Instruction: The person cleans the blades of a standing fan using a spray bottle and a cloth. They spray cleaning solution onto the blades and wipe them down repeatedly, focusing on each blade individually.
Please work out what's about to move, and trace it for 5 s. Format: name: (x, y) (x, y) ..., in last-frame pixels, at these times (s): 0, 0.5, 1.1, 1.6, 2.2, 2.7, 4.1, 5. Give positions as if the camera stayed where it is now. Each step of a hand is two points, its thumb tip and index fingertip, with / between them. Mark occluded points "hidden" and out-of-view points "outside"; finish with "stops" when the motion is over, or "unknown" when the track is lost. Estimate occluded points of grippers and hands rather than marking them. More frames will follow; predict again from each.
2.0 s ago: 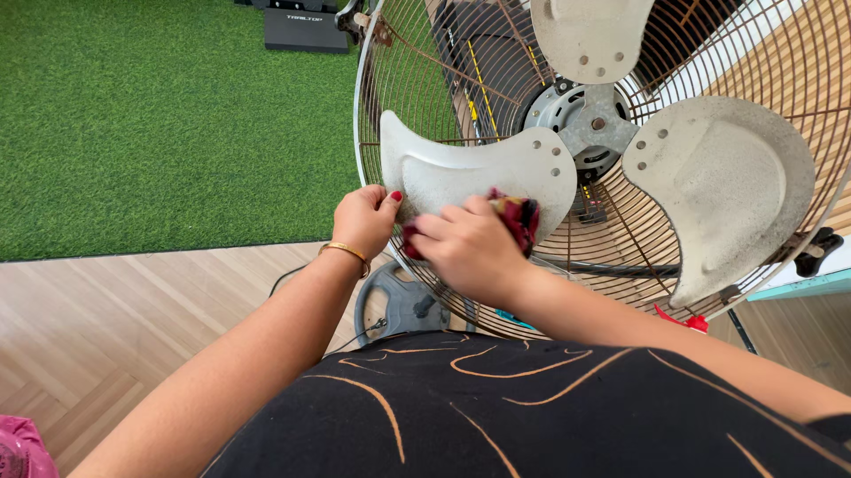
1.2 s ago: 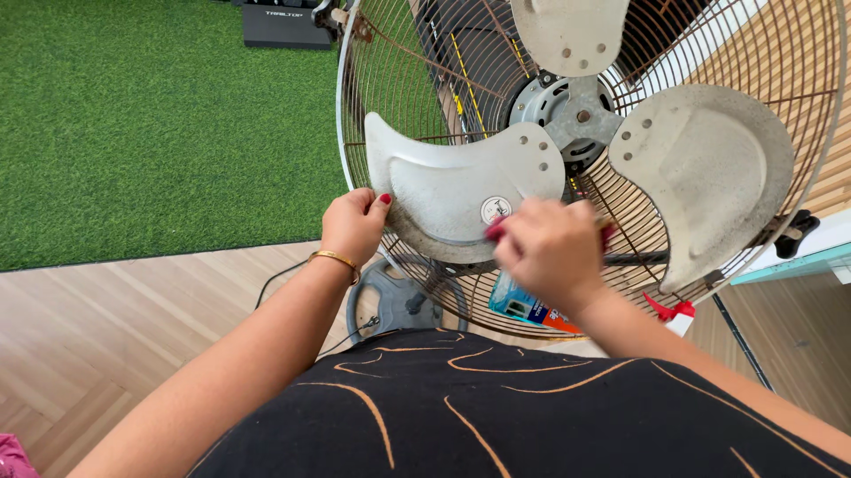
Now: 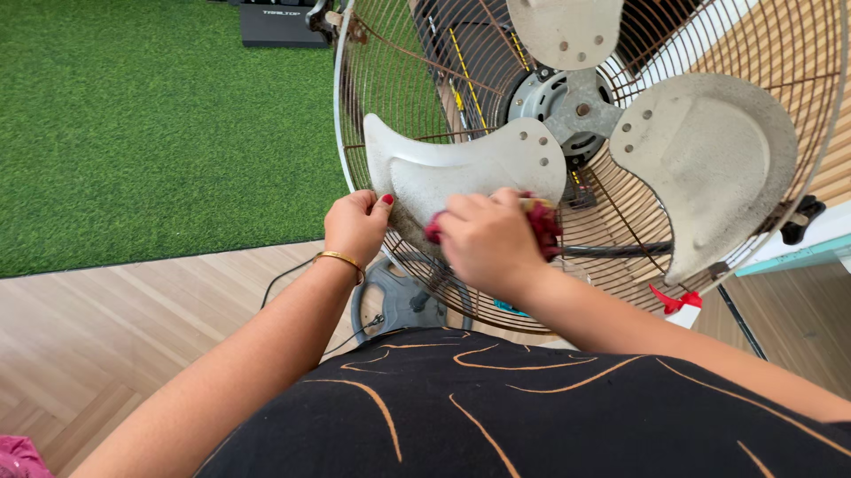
dark red cloth: (529, 226) (551, 226) (528, 219) (592, 212) (491, 168) (463, 99) (440, 49) (433, 89)
left hand: (391, 199)/(382, 217) (386, 195)/(382, 209) (372, 173)/(365, 186) (352, 173)/(345, 178) (405, 216)/(400, 225) (415, 207)/(403, 218) (411, 199)/(402, 210) (408, 198)/(399, 204)
right hand: (443, 239)/(445, 235) (506, 251)/(510, 246) (491, 259)/(483, 244) (605, 153)/(581, 147) (429, 195)/(422, 181) (370, 139)/(373, 136) (364, 99)/(366, 93) (388, 163)/(379, 157)

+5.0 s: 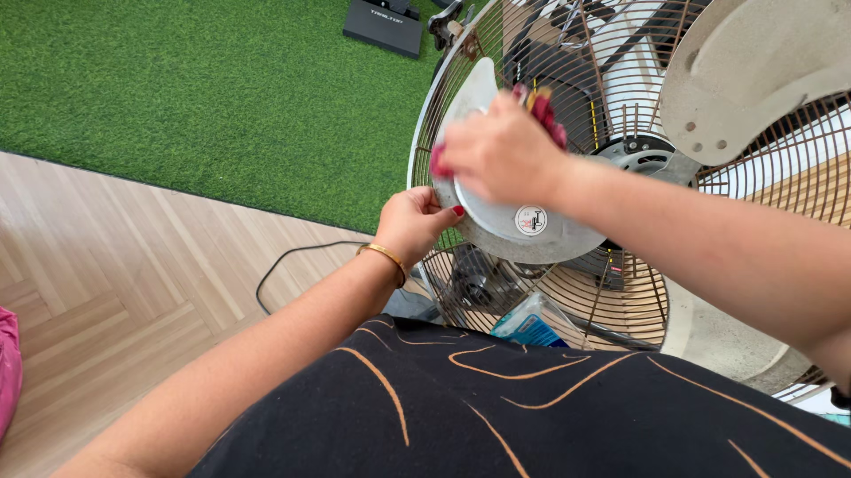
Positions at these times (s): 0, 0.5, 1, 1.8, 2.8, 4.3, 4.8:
dark red cloth: (529, 122) (528, 131) (534, 113) (522, 134) (528, 99) (543, 88) (528, 179)
metal three-blade standing fan: (654, 186) (648, 190) (654, 188) (646, 181) (653, 183) (657, 178) (643, 170)
right hand: (459, 173)/(453, 163) (460, 188)/(456, 185) (464, 159)/(459, 156) (457, 203)/(450, 197) (458, 132)/(457, 131) (472, 125)/(477, 121) (520, 102)/(500, 104)

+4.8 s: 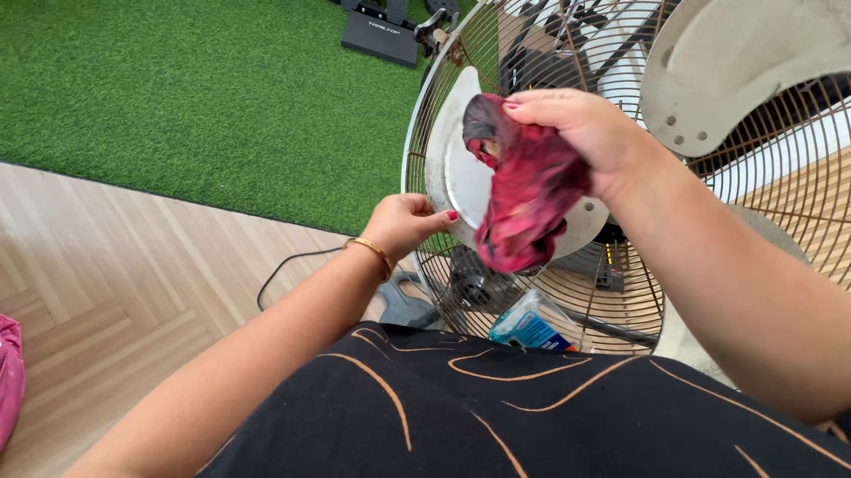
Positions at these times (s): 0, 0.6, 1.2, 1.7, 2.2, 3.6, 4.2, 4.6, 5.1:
dark red cloth: (525, 183) (470, 239) (542, 210) (532, 192) (583, 221) (600, 244) (558, 249) (598, 248) (819, 303)
metal three-blade standing fan: (638, 173) (659, 187) (652, 189) (652, 192) (655, 193) (672, 204) (675, 210) (672, 211) (682, 222)
left hand: (455, 217)/(439, 229) (456, 186)/(446, 196) (408, 167)/(446, 210) (450, 185)/(448, 191) (449, 194)/(444, 199) (461, 230)/(459, 238) (463, 227)/(459, 235) (447, 217)/(426, 211) (564, 294)/(593, 186)
right hand: (516, 108)/(496, 111) (469, 223)/(483, 187) (461, 222)/(468, 215) (489, 191)/(483, 177) (575, 209)/(577, 196) (568, 233)/(570, 219) (545, 265)/(551, 240) (583, 256)/(590, 233) outside

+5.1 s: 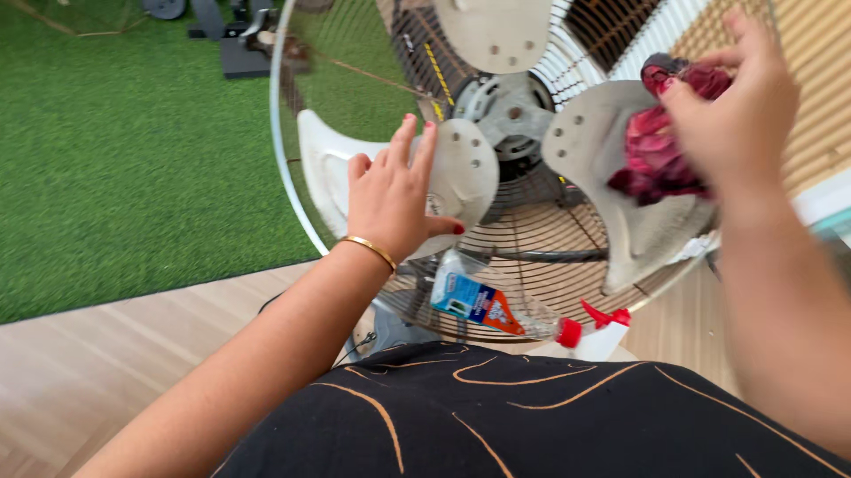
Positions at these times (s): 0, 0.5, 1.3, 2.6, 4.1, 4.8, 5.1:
dark red cloth: (662, 135) (683, 168) (674, 171) (673, 211) (573, 127) (568, 183) (607, 198)
metal three-blade standing fan: (513, 122) (516, 119) (523, 124) (549, 123) (496, 131) stops
left hand: (458, 237)/(428, 126) (458, 235)/(430, 118) (463, 233)/(442, 118) (470, 201)/(459, 109) (477, 164)/(466, 167) (485, 156)/(464, 173) (487, 154)/(466, 169)
right hand: (677, 81)/(726, 15) (667, 132)/(692, 107) (675, 145)/(703, 114) (668, 198)/(694, 160) (606, 111)/(621, 93) (568, 166)/(581, 145) (619, 178)/(627, 171)

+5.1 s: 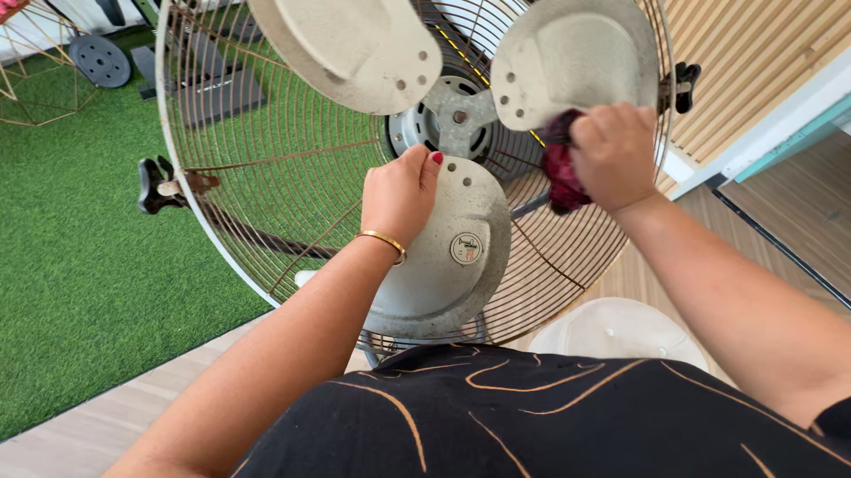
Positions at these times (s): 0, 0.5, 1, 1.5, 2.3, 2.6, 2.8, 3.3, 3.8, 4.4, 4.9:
dark red cloth: (565, 162) (608, 197) (634, 211) (726, 221) (559, 117) (606, 177) (623, 205) (571, 162) (607, 141) (566, 161) (605, 184)
left hand: (440, 154)/(426, 172) (435, 151)/(421, 171) (440, 154)/(426, 173) (443, 152)/(426, 172) (447, 162)/(422, 183) stops
right hand: (571, 140)/(575, 132) (620, 167)/(642, 163) (654, 181)/(654, 166) (762, 213)/(764, 221) (560, 135)/(555, 116) (616, 195)/(619, 172) (631, 180)/(650, 165) (590, 170)/(599, 148) (607, 144)/(634, 105) (568, 153)/(587, 135) (606, 167)/(629, 158)

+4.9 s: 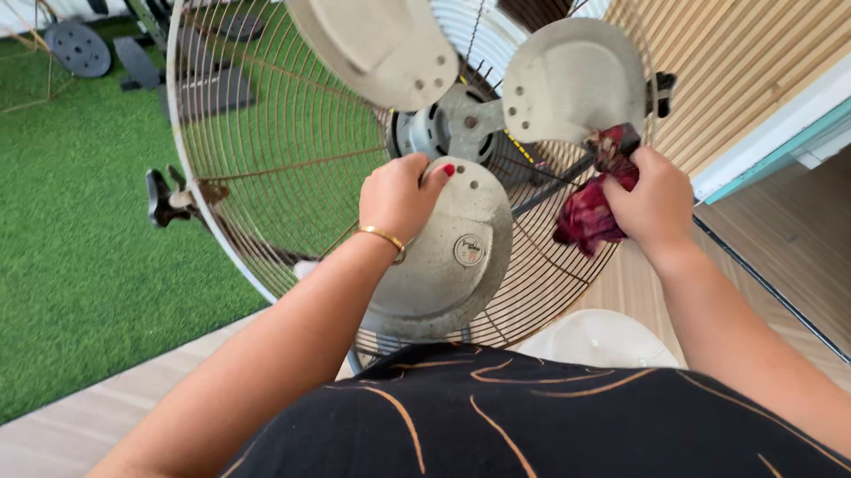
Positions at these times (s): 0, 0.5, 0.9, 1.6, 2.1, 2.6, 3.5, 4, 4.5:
dark red cloth: (596, 197) (503, 205) (475, 298) (466, 279) (493, 224) (497, 234) (517, 228) (448, 306) (465, 289)
metal three-blade standing fan: (456, 134) (454, 135) (443, 123) (428, 121) (429, 118) (436, 118) (424, 110) (433, 116) (437, 127)
left hand: (448, 168)/(420, 185) (446, 184)/(415, 201) (437, 168)/(408, 178) (422, 159)/(393, 175) (411, 159)/(382, 161) (379, 208)/(354, 208) (393, 210)/(373, 210) (392, 216)/(372, 213) (400, 219)/(381, 218)
right hand: (597, 181)/(619, 174) (486, 172)/(482, 186) (490, 259)/(476, 253) (483, 240)/(470, 251) (488, 179)/(478, 178) (508, 198)/(495, 193) (538, 200)/(519, 195) (485, 267)/(463, 259) (504, 251)/(490, 247)

